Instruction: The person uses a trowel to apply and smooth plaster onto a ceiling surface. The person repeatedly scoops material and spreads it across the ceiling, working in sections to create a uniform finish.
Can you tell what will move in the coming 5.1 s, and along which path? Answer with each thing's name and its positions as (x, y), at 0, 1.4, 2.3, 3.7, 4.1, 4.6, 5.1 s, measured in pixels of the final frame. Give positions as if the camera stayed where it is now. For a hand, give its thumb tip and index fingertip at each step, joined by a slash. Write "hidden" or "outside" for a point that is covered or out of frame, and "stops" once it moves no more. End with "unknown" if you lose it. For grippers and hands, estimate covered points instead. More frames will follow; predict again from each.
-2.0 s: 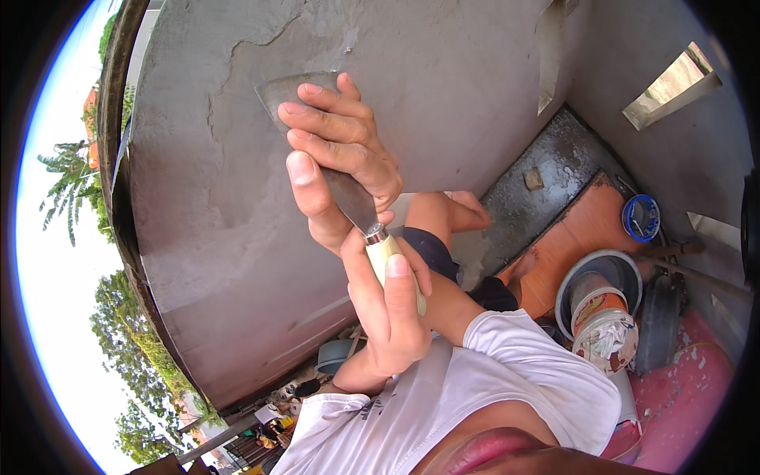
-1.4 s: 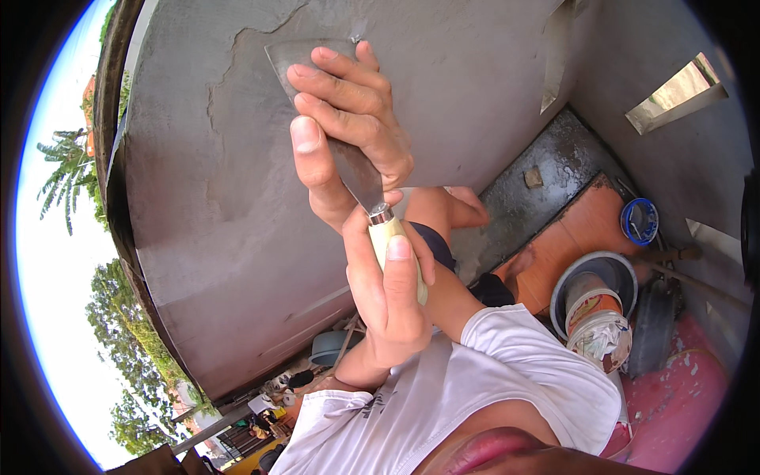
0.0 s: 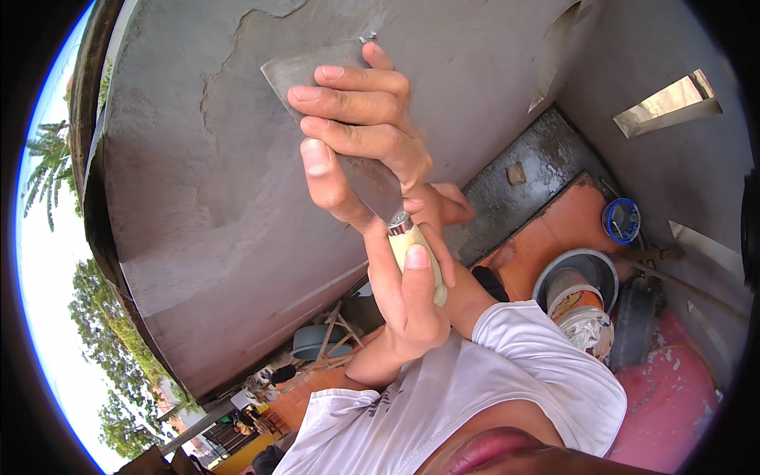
metal scraper trowel with cream handle: (374, 185) (406, 143) (410, 130) (465, 84) (508, 273) (514, 296) (494, 345)
left hand: (418, 255)/(417, 196) (446, 216)/(446, 164) (455, 198)/(456, 151) (531, 172)/(517, 123) (502, 295)/(503, 290) (496, 324)/(496, 303) (464, 346)/(482, 323)
right hand: (318, 157)/(317, 155) (325, 106)/(334, 98) (418, 127)/(426, 121) (487, 118)/(502, 108) (521, 271)/(516, 244) (532, 295)/(501, 286) (506, 352)/(493, 355)

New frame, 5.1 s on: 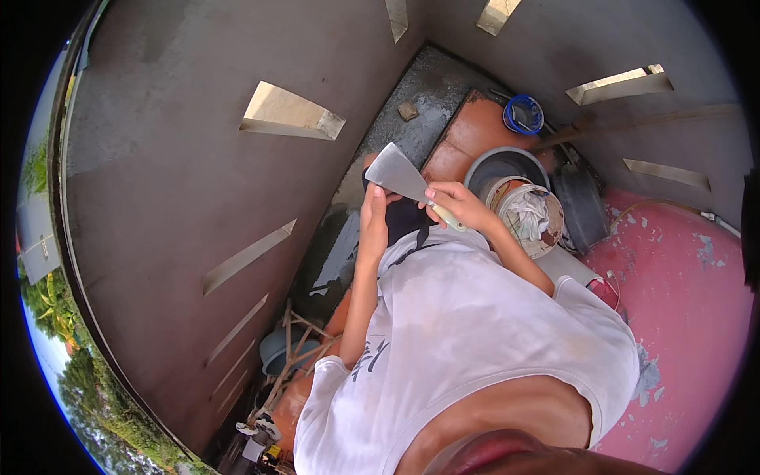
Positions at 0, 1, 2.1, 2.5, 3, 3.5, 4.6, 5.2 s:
metal scraper trowel with cream handle: (412, 186) (390, 277) (406, 15) outside outside outside outside outside
left hand: (377, 188)/(390, 171) (347, 282)/(359, 270) (449, 39)/(439, 37) outside (322, 16)/outside (292, 45)/(337, 34) (278, 64)/(321, 53) (281, 68)/(324, 61)
right hand: (429, 190)/(422, 207) (410, 296)/(390, 276) (403, 8)/(405, 13) outside outside outside outside outside

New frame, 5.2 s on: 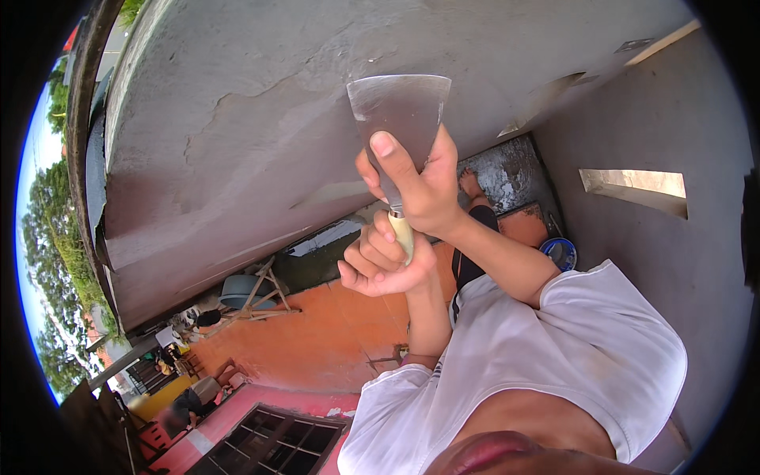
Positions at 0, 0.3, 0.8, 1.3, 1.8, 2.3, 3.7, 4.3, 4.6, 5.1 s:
metal scraper trowel with cream handle: (398, 169) (399, 164) (396, 151) (397, 171) (403, 161) (409, 151) (413, 142) (402, 156) (399, 142) (399, 158)
left hand: (337, 260)/(379, 273) (332, 263)/(376, 274) (327, 265)/(371, 273) (332, 262)/(370, 272) (336, 255)/(374, 270) (336, 261)/(377, 270) (330, 265)/(376, 272) (325, 265)/(366, 274) (317, 265)/(362, 271) (324, 263)/(368, 270)
right hand: (378, 134)/(375, 135) (378, 123)/(376, 131) (377, 118)/(377, 127) (376, 133)/(376, 142) (382, 125)/(382, 136) (387, 114)/(388, 128) (393, 96)/(391, 117) (379, 116)/(379, 133) (380, 95)/(382, 126) (397, 92)/(394, 128)

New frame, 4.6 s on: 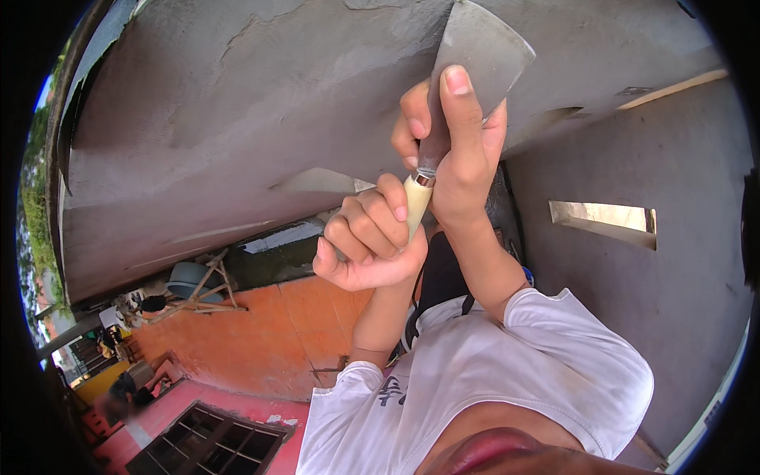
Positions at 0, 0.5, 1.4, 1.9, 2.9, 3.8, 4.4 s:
metal scraper trowel with cream handle: (444, 125) (445, 138) (454, 129) (457, 122) (445, 135) (464, 120) (460, 186)
left hand: (316, 246)/(360, 260) (327, 243)/(369, 259) (338, 243)/(379, 259) (330, 249)/(375, 261) (325, 256)/(371, 268) (334, 252)/(382, 265) (426, 307)/(447, 303)
right hand: (451, 72)/(435, 104) (469, 74)/(448, 108) (467, 75)/(451, 106) (465, 71)/(448, 113) (459, 78)/(444, 103) (487, 51)/(468, 79) (445, 137)/(437, 146)

